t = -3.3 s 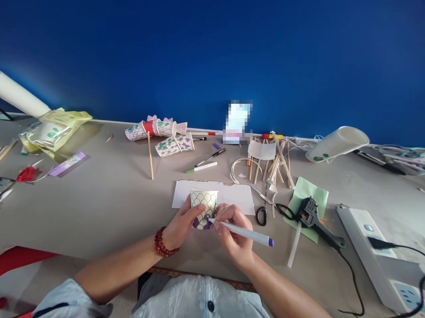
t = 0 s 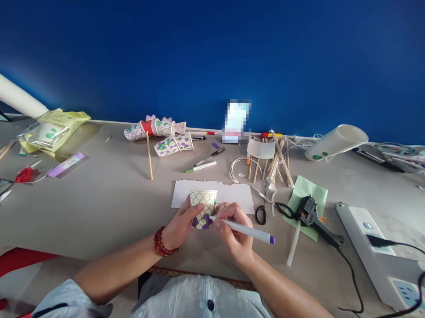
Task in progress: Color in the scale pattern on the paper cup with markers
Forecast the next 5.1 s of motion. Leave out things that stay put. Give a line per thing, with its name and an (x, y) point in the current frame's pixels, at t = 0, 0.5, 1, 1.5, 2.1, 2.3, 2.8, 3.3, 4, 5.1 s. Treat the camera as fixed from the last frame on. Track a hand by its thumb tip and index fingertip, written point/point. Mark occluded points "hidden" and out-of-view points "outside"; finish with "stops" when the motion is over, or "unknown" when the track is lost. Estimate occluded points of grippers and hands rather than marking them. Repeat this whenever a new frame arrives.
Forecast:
white marker with purple end: (245, 229) (254, 223) (261, 221) (250, 225) (249, 226) (244, 235) (243, 236) (243, 235) (241, 234) (244, 231)
right hand: (219, 217)/(220, 224) (231, 210)/(232, 218) (236, 207)/(237, 214) (224, 214)/(227, 220) (223, 216)/(225, 223) (218, 223)/(218, 231) (215, 224)/(216, 228) (215, 222)/(216, 228) (215, 222)/(217, 228) (218, 218)/(219, 226)

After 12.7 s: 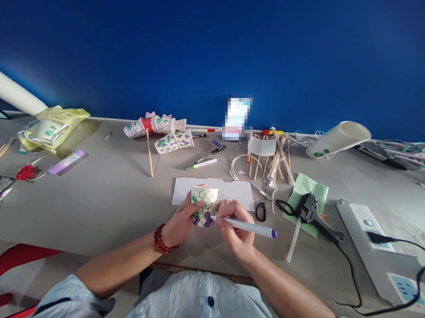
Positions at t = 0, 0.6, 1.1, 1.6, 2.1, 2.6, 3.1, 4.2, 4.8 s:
right hand: (219, 216)/(222, 225) (220, 215)/(222, 224) (221, 214)/(222, 222) (223, 212)/(224, 221) (224, 210)/(226, 218) (226, 212)/(227, 218) (220, 215)/(222, 222) (217, 221)/(218, 226) (218, 219)/(218, 226)

